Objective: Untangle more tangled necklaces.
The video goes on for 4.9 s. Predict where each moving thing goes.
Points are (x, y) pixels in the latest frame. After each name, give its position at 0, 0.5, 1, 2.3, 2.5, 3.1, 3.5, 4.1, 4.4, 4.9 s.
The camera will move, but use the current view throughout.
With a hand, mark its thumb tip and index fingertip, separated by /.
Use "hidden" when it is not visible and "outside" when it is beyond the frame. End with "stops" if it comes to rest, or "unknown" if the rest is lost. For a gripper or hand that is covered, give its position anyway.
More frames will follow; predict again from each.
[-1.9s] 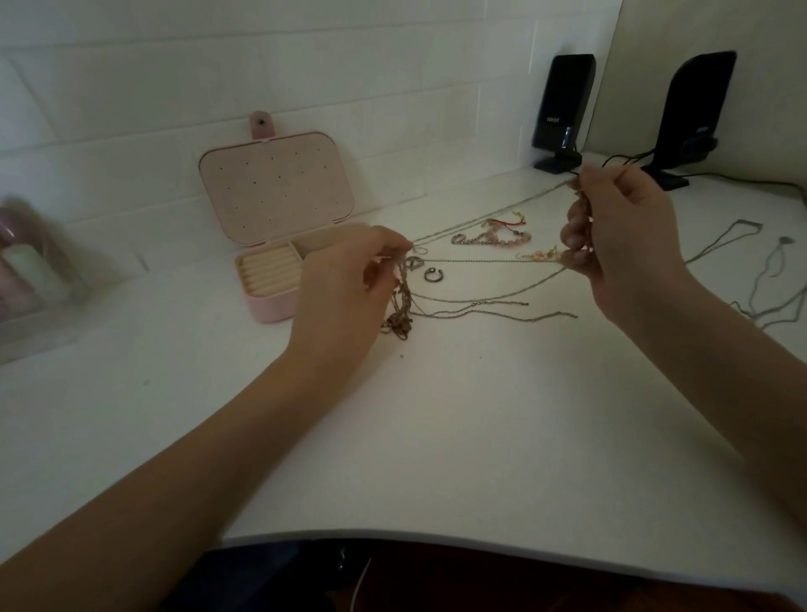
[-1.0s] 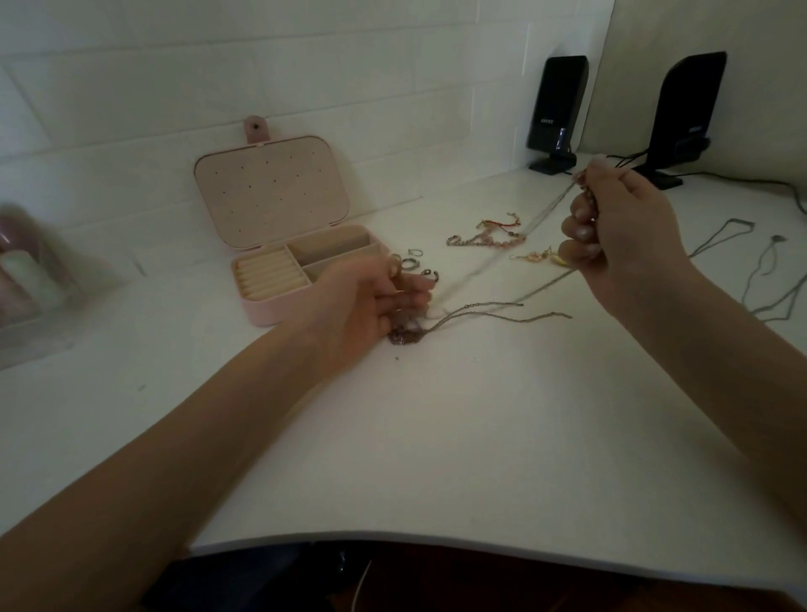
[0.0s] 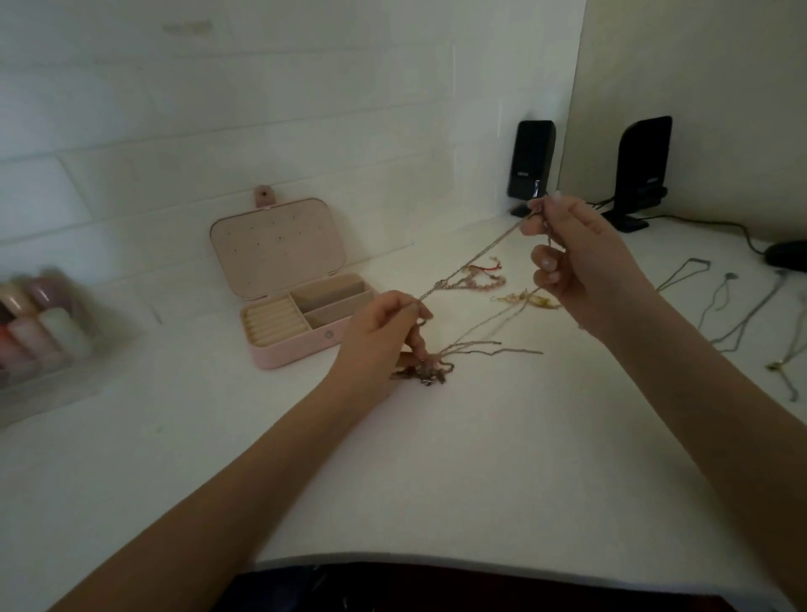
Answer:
tangled bunch of silver necklaces: (430, 366) (406, 356) (413, 346) (384, 353) (383, 354) (401, 307) (389, 308) (403, 317) (412, 311) (425, 314)
left hand: (414, 307)/(427, 320) (386, 285)/(396, 293) (390, 285)/(403, 286) (389, 295)/(391, 303) (378, 284)/(378, 301) (398, 302)/(361, 314) (350, 291)/(362, 301) (361, 290)/(367, 304) (369, 294)/(393, 276) (385, 304)/(408, 282)
right hand: (544, 197)/(529, 210) (543, 217)/(536, 225) (542, 220)/(535, 231) (568, 202)/(558, 213) (566, 207)/(554, 222) (605, 215)/(585, 228) (574, 241)/(572, 255) (520, 370)/(584, 379) (535, 365)/(583, 406) (545, 375)/(582, 383)

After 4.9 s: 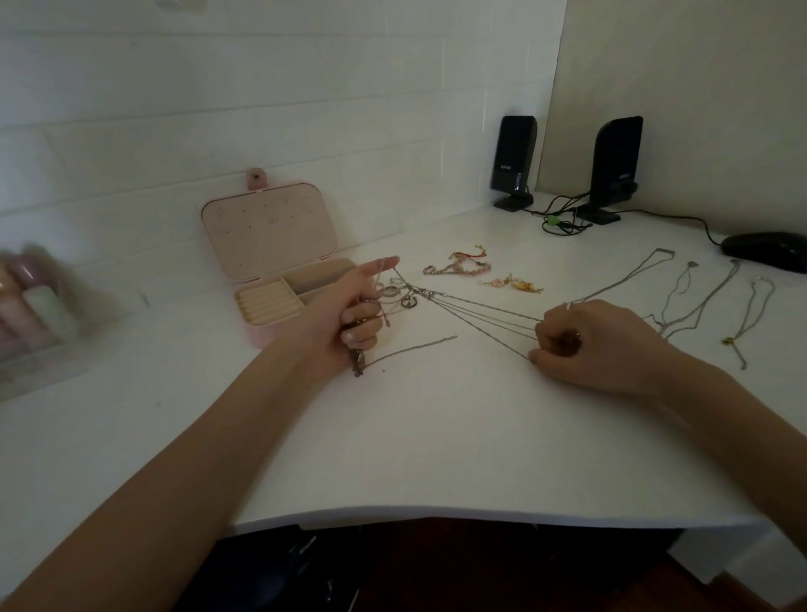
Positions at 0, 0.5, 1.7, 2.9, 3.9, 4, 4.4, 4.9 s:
tangled bunch of silver necklaces: (420, 294) (420, 297) (416, 306) (403, 331) (407, 335) (415, 335) (416, 325) (422, 315)
left hand: (381, 285)/(403, 264) (379, 290)/(385, 263) (416, 300)/(360, 228) (387, 291)/(392, 257) (388, 317)/(396, 310) (407, 326)/(411, 316) (406, 316)/(407, 320) (409, 311)/(415, 307)
right hand: (531, 350)/(564, 356) (533, 335)/(518, 336) (564, 367)/(491, 317) (447, 323)/(455, 323) (434, 330)/(443, 318) (425, 334)/(430, 317) (425, 322)/(432, 324) (422, 306)/(426, 316)

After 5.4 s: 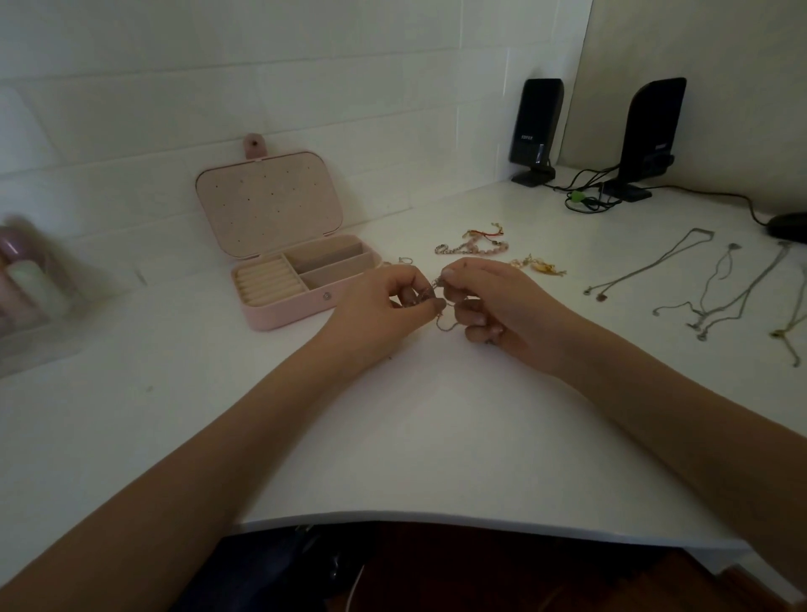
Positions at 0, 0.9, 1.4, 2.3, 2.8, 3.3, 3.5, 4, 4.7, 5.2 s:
tangled bunch of silver necklaces: (438, 298) (441, 298) (443, 301) (439, 296) (436, 305) (440, 313) (441, 311) (432, 299) (407, 303) (412, 288)
left hand: (445, 298)/(434, 303) (424, 293)/(434, 296) (433, 275)/(446, 293) (427, 273)/(430, 293) (430, 268)/(431, 290) (433, 294)/(429, 300) (431, 293)/(429, 298) (398, 266)/(403, 267) (360, 205)/(412, 281) (357, 205)/(420, 266)
right hand: (443, 276)/(443, 286) (456, 257)/(456, 273) (442, 275)/(448, 286) (447, 272)/(452, 287) (430, 280)/(431, 288) (438, 281)/(433, 303) (437, 280)/(437, 302) (464, 237)/(505, 276) (473, 238)/(453, 242) (482, 237)/(477, 256)

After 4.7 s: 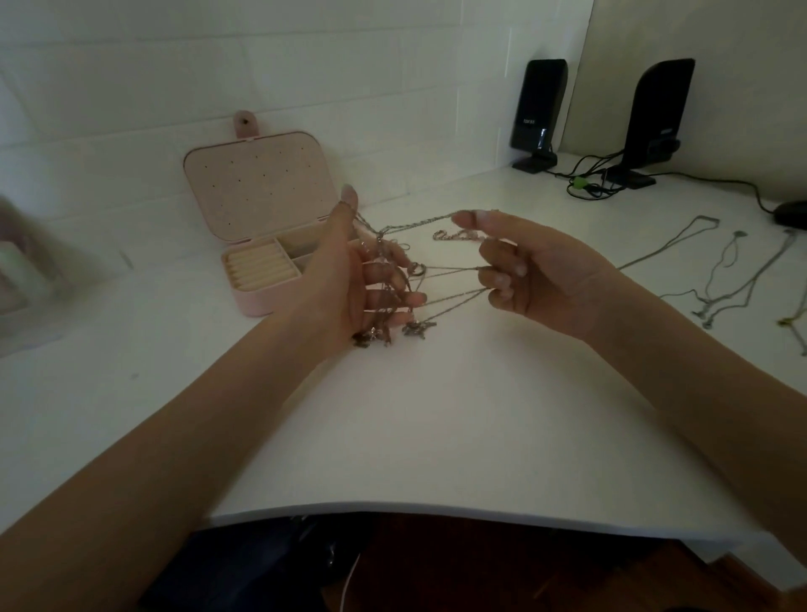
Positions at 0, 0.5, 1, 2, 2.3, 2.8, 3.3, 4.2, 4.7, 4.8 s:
tangled bunch of silver necklaces: (403, 288) (409, 272) (411, 264) (416, 287) (419, 287) (432, 299) (428, 308) (413, 301) stops
left hand: (355, 184)/(409, 265) (351, 184)/(418, 250) (357, 181)/(402, 228) (404, 197)/(432, 241) (410, 203)/(433, 243) (428, 265)/(436, 272) (434, 282)/(427, 291) (427, 262)/(407, 277) (430, 266)/(404, 267) (431, 261)/(403, 262)
right hand: (473, 219)/(451, 223) (483, 219)/(477, 239) (495, 225)/(489, 244) (435, 281)/(438, 277) (428, 285)/(431, 289) (443, 256)/(448, 260) (480, 224)/(484, 231) (501, 192)/(494, 220) (505, 205)/(500, 227) (483, 236)/(489, 246)

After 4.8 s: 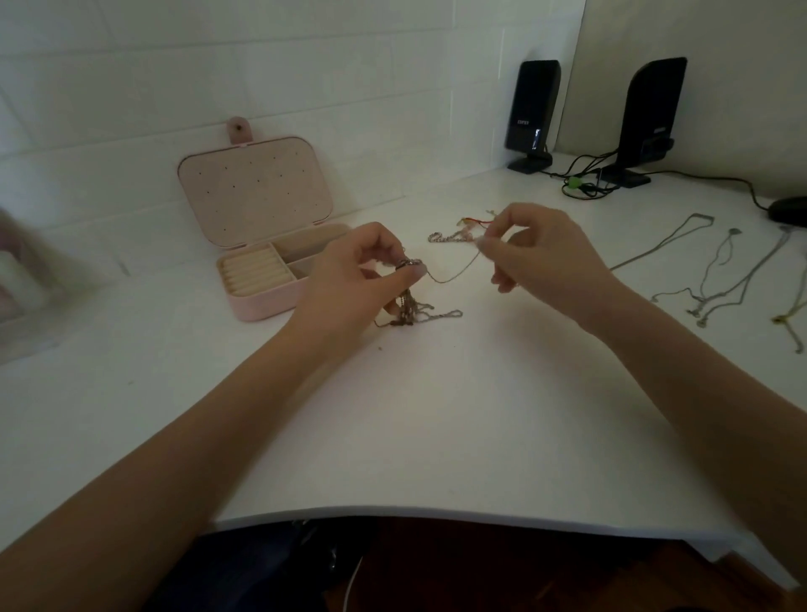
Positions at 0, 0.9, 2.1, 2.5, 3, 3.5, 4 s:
tangled bunch of silver necklaces: (407, 298) (423, 298) (422, 313) (424, 315) (446, 324) (442, 326) (438, 313)
left hand: (425, 264)/(397, 265) (427, 266)/(412, 274) (440, 277)/(430, 265) (408, 263)/(419, 267) (401, 236)/(389, 253) (431, 267)/(420, 276) (389, 221)/(410, 227)
right hand: (476, 238)/(482, 247) (433, 257)/(438, 261) (426, 263)/(424, 277) (452, 265)/(451, 273) (478, 232)/(483, 243) (442, 246)/(433, 271) (464, 223)/(500, 252)

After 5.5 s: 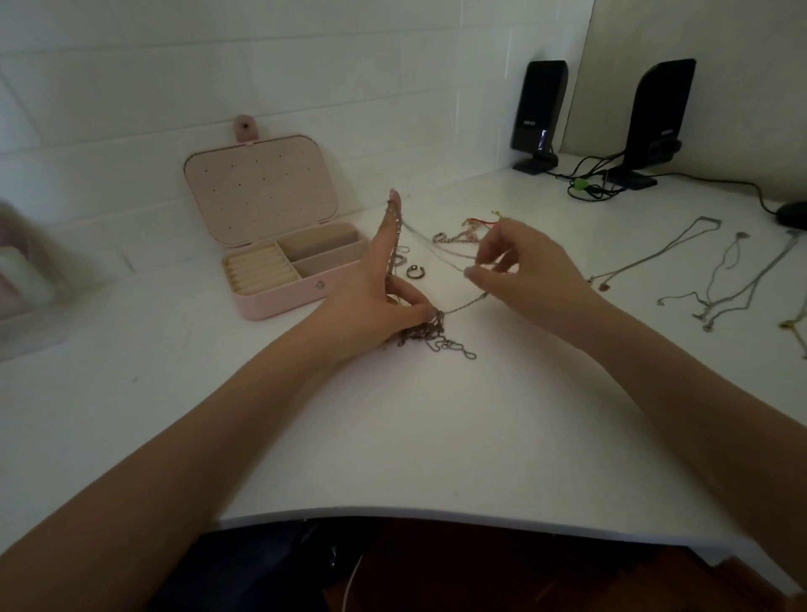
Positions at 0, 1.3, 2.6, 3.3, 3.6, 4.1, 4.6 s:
tangled bunch of silver necklaces: (429, 322) (425, 304) (436, 315) (430, 320) (433, 319) (422, 313) (412, 299)
left hand: (434, 309)/(391, 185) (414, 277)/(405, 193) (381, 265)/(380, 258) (400, 247)/(412, 263) (414, 259)/(427, 276) (385, 253)/(399, 269) (375, 254)/(384, 269)
right hand: (462, 269)/(475, 264) (474, 232)/(472, 244) (457, 253)/(459, 247) (453, 257)/(433, 234) (475, 196)/(437, 213) (542, 163)/(449, 222) (547, 162)/(507, 241)

